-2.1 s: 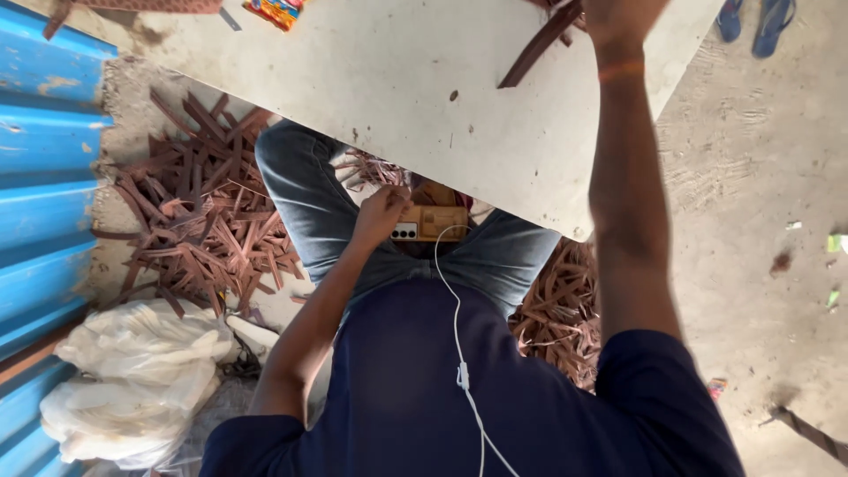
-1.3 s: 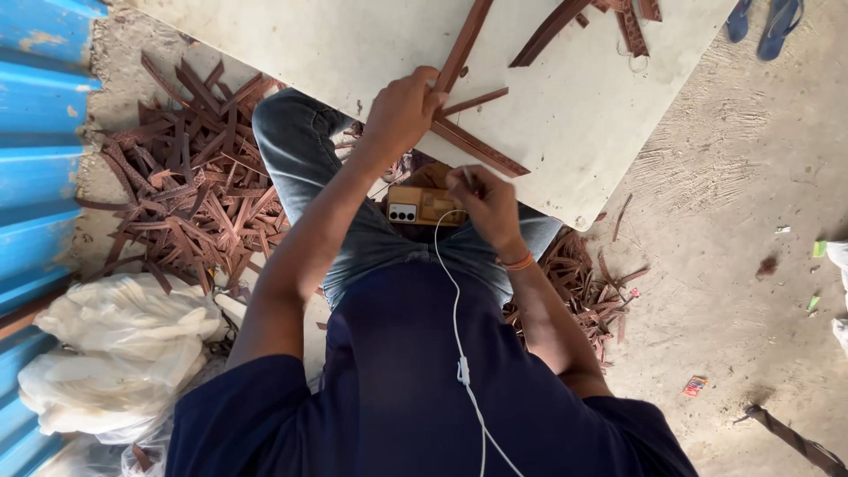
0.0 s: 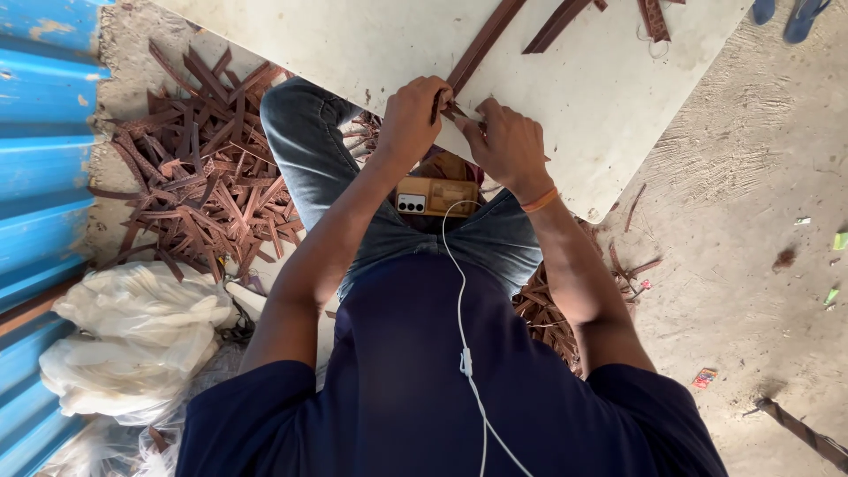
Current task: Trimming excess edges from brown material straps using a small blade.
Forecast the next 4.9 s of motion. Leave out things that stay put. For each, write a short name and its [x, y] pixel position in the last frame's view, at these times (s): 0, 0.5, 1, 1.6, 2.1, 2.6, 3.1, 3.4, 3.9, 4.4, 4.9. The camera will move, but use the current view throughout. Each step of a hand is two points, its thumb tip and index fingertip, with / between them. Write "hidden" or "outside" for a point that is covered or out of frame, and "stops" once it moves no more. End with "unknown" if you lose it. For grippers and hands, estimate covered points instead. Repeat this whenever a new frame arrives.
small red-handled snipping blade: [468, 118] [465, 110] [458, 108] [463, 106] [462, 103] [463, 111] [488, 89] [481, 86] [485, 121] [465, 113] [465, 108]
right hand: [459, 121]/[481, 119] [460, 114]/[482, 119] [459, 109]/[478, 120] [460, 108]/[481, 114] [458, 107]/[481, 117] [465, 108]/[483, 124] [461, 87]/[490, 95] [462, 87]/[488, 91] [467, 114]/[489, 116] [463, 115]/[482, 112] [464, 112]/[481, 107]

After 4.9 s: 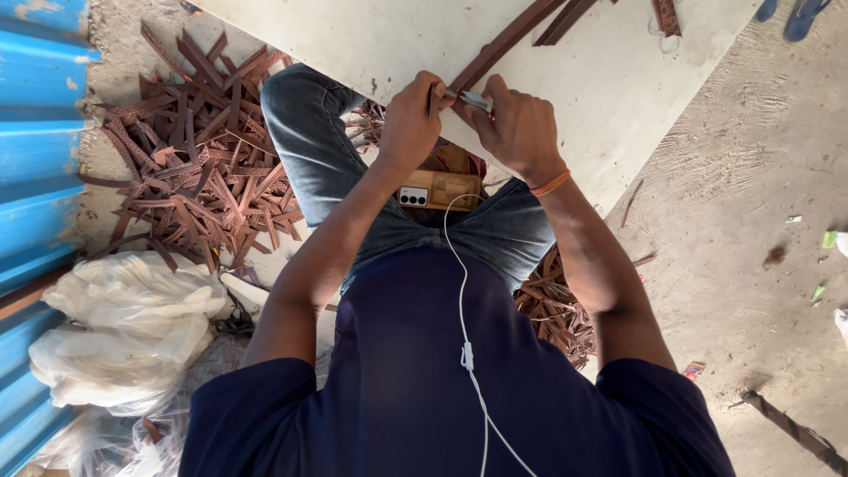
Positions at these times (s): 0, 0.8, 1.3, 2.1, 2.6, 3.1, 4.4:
left hand: [441, 88]/[440, 92] [447, 107]/[445, 99] [445, 89]/[441, 87] [434, 84]/[434, 84] [434, 85]/[434, 85] [432, 71]/[437, 77] [442, 83]/[437, 82]
right hand: [475, 104]/[492, 101] [469, 104]/[486, 99] [466, 111]/[487, 107] [462, 106]/[486, 102] [458, 96]/[479, 94] [464, 103]/[486, 101] [464, 94]/[484, 93]

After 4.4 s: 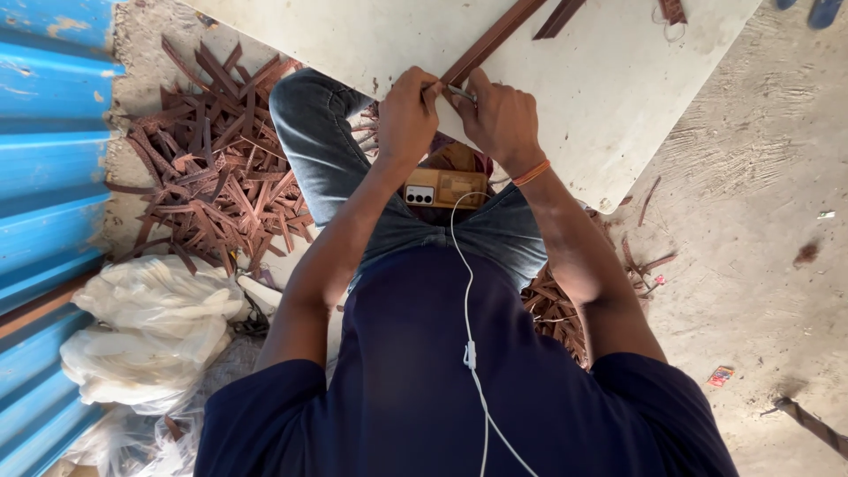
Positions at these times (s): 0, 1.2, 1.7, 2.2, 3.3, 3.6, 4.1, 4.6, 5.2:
brown V-shaped strap: [458, 73] [407, 80] [435, 85] [438, 86] [238, 198] [176, 200] hidden hidden hidden
brown V-shaped strap: [560, 17] [560, 17] [560, 17] [560, 17] [560, 17] [560, 17] [596, 25] [467, 69] [486, 53]
small red-handled snipping blade: [462, 94] [472, 107] [444, 123] [450, 126] [352, 181] [623, 29] [656, 72] [546, 48] [503, 98]
left hand: [435, 86]/[430, 85] [379, 91]/[383, 89] [393, 86]/[408, 89] [384, 123]/[392, 121] [385, 124]/[398, 125] [401, 132]/[405, 134] [413, 167]/[415, 159] [460, 135]/[465, 127] [466, 102]/[467, 75]
right hand: [456, 96]/[476, 94] [449, 115]/[475, 95] [424, 125]/[424, 99] [435, 126]/[432, 117] [359, 180]/[343, 150] [603, 14]/[599, 11] [635, 52]/[634, 33] [520, 39]/[525, 27] [472, 103]/[475, 104]

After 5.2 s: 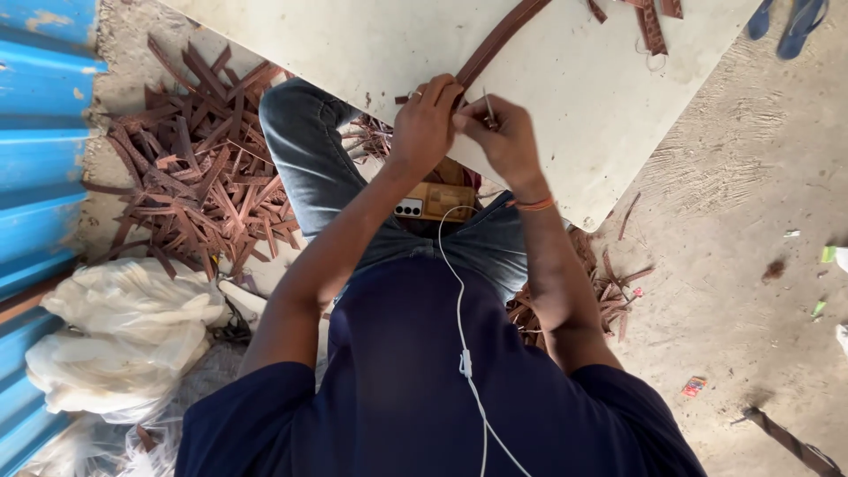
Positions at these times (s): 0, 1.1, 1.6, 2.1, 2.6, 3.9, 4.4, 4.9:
brown V-shaped strap: [474, 69] [473, 75] [472, 79] [467, 83] stops
small red-handled snipping blade: [490, 114] [479, 119] [501, 132] [493, 137] [477, 121] [474, 110] stops
left hand: [454, 116]/[456, 90] [462, 97]/[453, 97] [463, 95]/[453, 99] [463, 94]/[456, 98] [455, 103]/[451, 100] [451, 99]/[449, 103] [451, 100]/[451, 103] [452, 115]/[451, 109]
right hand: [460, 118]/[463, 119] [474, 121]/[478, 106] [482, 128]/[489, 115] [475, 132]/[481, 142] [466, 121]/[494, 141] [472, 111]/[497, 130] [469, 112]/[498, 127] [464, 109]/[493, 128]

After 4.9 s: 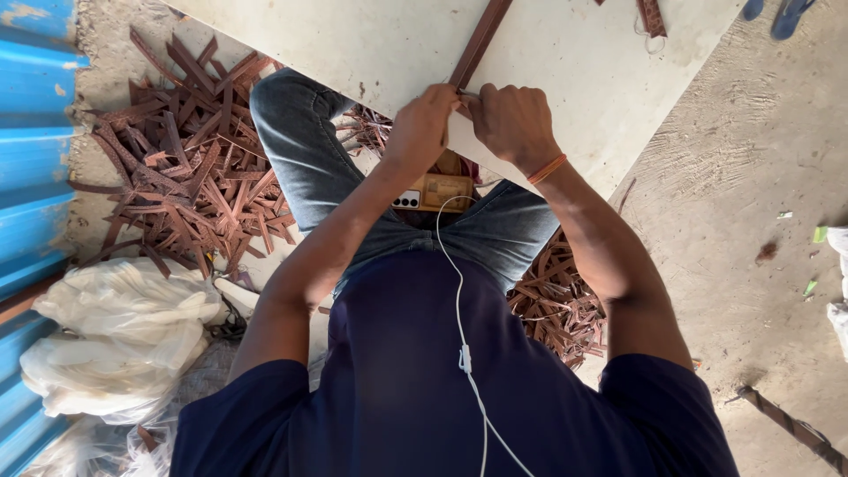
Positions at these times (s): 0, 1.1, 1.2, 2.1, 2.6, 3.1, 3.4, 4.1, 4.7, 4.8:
brown V-shaped strap: [464, 72] [458, 73] [459, 73] [452, 76] [453, 76] [454, 77] [453, 77] [454, 95] [243, 200] [224, 227]
small red-handled snipping blade: [470, 98] [470, 99] [467, 96] [464, 102] [455, 99] [451, 97] [449, 96] [459, 110] [363, 172] [430, 128]
left hand: [452, 104]/[451, 98] [437, 89]/[439, 87] [441, 92]/[441, 89] [433, 93]/[431, 89] [435, 91]/[426, 91] [420, 86]/[423, 90] [418, 96]/[421, 91] [397, 88]/[412, 96] [447, 150]/[443, 164] [434, 157]/[428, 166]
right hand: [465, 97]/[493, 118] [460, 101]/[492, 121] [458, 98]/[491, 117] [453, 104]/[486, 123] [448, 101]/[480, 118] [446, 101]/[478, 116] [441, 101]/[475, 115] [445, 121]/[470, 111] [353, 182]/[348, 150] [417, 139]/[416, 107]

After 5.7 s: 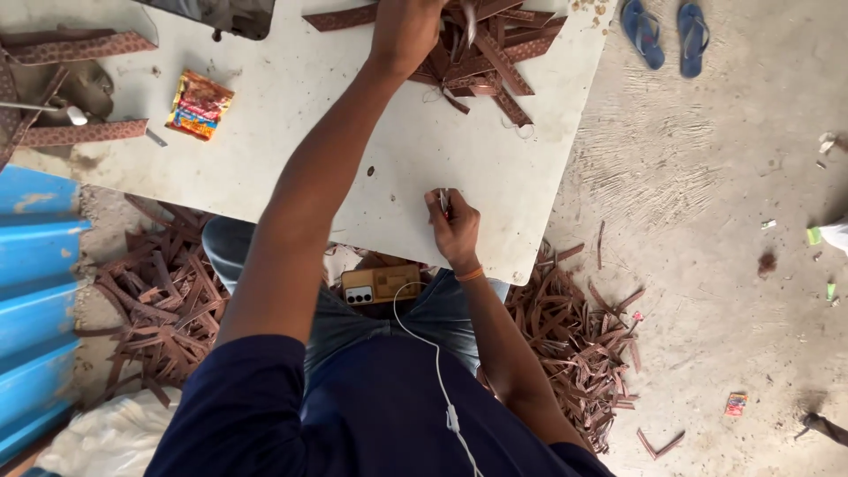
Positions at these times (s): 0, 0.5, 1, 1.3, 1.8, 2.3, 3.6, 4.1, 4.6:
brown V-shaped strap: [364, 17] [321, 178] [313, 184] [313, 183] [307, 184] [333, 173] [328, 185] [333, 184] [335, 187]
small red-handled snipping blade: [444, 203] [435, 204] [434, 207] [432, 204] [422, 208] [439, 207] [342, 215] [351, 214] [344, 213]
left hand: outside/[430, 4] [319, 191]/[324, 197] [300, 193]/[293, 185] [294, 202]/[288, 193] [300, 192]/[289, 179] [333, 181]/[324, 168] [337, 209]/[332, 200] [331, 209]/[326, 198] [341, 216]/[331, 201]
right hand: [429, 194]/[429, 199] [418, 195]/[421, 208] [415, 197]/[413, 206] [418, 192]/[414, 202] [407, 196]/[408, 205] [424, 197]/[429, 211] [326, 224]/[337, 223] [342, 220]/[367, 223] [339, 217]/[367, 226]

